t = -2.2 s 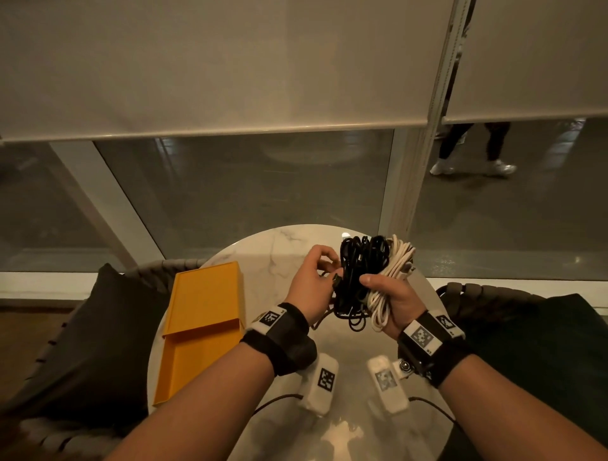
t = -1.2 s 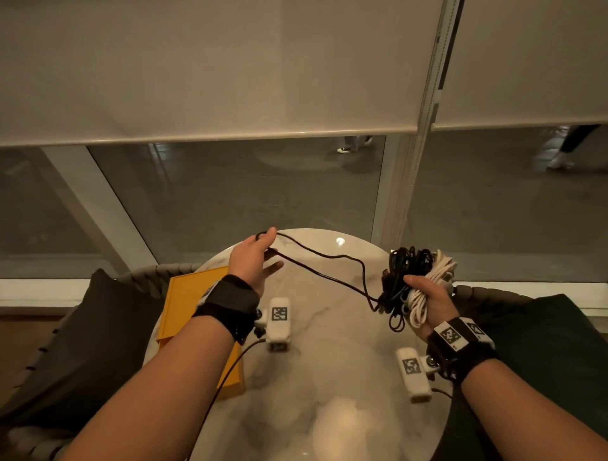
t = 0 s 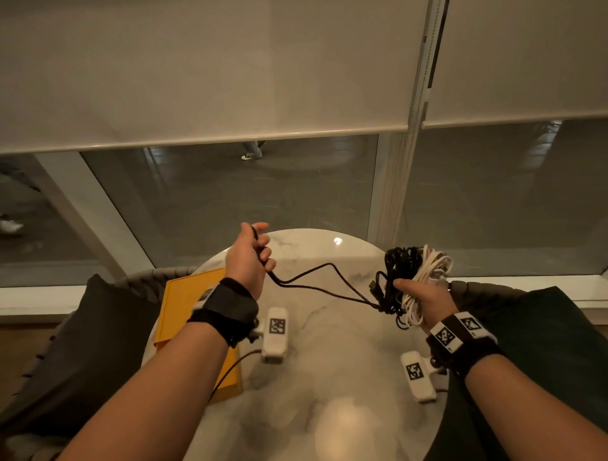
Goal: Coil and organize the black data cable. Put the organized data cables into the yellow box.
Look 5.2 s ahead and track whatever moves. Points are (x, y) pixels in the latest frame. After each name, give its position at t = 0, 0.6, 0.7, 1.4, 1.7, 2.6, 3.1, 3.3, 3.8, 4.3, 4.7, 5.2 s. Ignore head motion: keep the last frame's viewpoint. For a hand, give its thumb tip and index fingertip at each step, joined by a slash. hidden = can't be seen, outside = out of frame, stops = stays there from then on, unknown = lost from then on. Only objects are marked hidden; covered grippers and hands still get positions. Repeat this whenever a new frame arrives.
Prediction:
bundle of black and white cables: (412, 282) (350, 263) (350, 265) (375, 264) (400, 254) (385, 276) (391, 270) (383, 270) (366, 286) (275, 313) (198, 348) (185, 370)
yellow sliding drawer box: (186, 312) (186, 312) (186, 312) (186, 312) (186, 312) (186, 312) (186, 312) (186, 312) (186, 312) (186, 312) (186, 312) (188, 328)
left hand: (246, 224)/(268, 229) (316, 235)/(340, 238) (316, 237)/(337, 239) (312, 223)/(325, 222) (316, 245)/(336, 272) (349, 241)/(359, 241) (325, 243)/(349, 259) (339, 254)/(362, 260) (339, 278)/(355, 271) (263, 311)/(264, 293) (176, 364)/(172, 345) (165, 395)/(156, 353)
right hand: (395, 283)/(395, 269) (332, 281)/(341, 224) (331, 281)/(342, 226) (357, 275)/(353, 240) (398, 260)/(378, 233) (371, 285)/(367, 254) (376, 277)/(380, 252) (364, 281)/(367, 253) (351, 298)/(342, 267) (262, 330)/(259, 306) (199, 366)/(191, 327) (189, 375)/(176, 354)

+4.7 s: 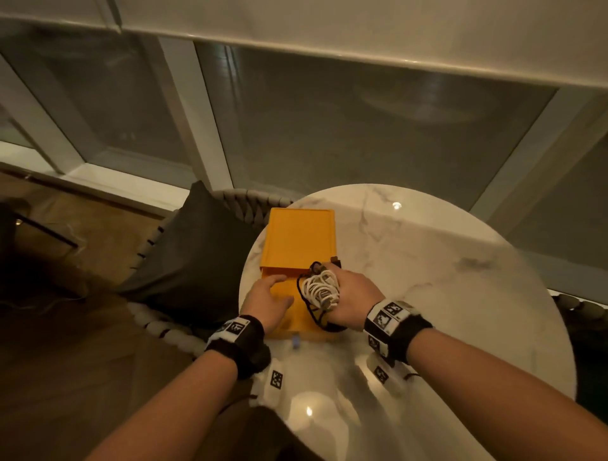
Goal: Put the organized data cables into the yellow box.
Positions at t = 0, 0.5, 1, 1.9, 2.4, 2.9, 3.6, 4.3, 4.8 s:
bundle of black and white cables: (320, 291) (288, 302) (288, 303) (290, 301) (291, 300) (288, 294) (287, 281) (287, 278) (282, 278)
yellow sliding drawer box: (298, 266) (299, 265) (300, 262) (301, 264) (300, 265) (297, 259) (297, 251) stops
left hand: (291, 298)/(285, 276) (274, 321)/(269, 279) (273, 321)/(266, 279) (278, 323)/(266, 278) (281, 322)/(268, 274) (288, 327)/(274, 259) (283, 295)/(283, 257) (286, 291)/(282, 253) (281, 289)/(283, 260)
right hand: (321, 310)/(314, 267) (292, 308)/(280, 284) (294, 332)/(273, 270) (288, 299)/(292, 266) (294, 313)/(293, 286) (292, 313)/(290, 272) (301, 306)/(299, 266) (297, 285)/(301, 263) (284, 281)/(287, 264)

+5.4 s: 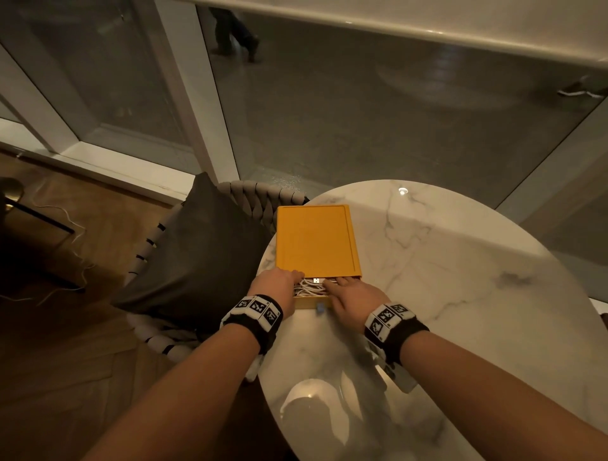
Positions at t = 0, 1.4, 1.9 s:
left hand: (288, 295)/(303, 274) (294, 291)/(306, 274) (287, 279)/(295, 281)
right hand: (331, 293)/(324, 280) (337, 282)/(331, 279) (342, 278)/(332, 277)

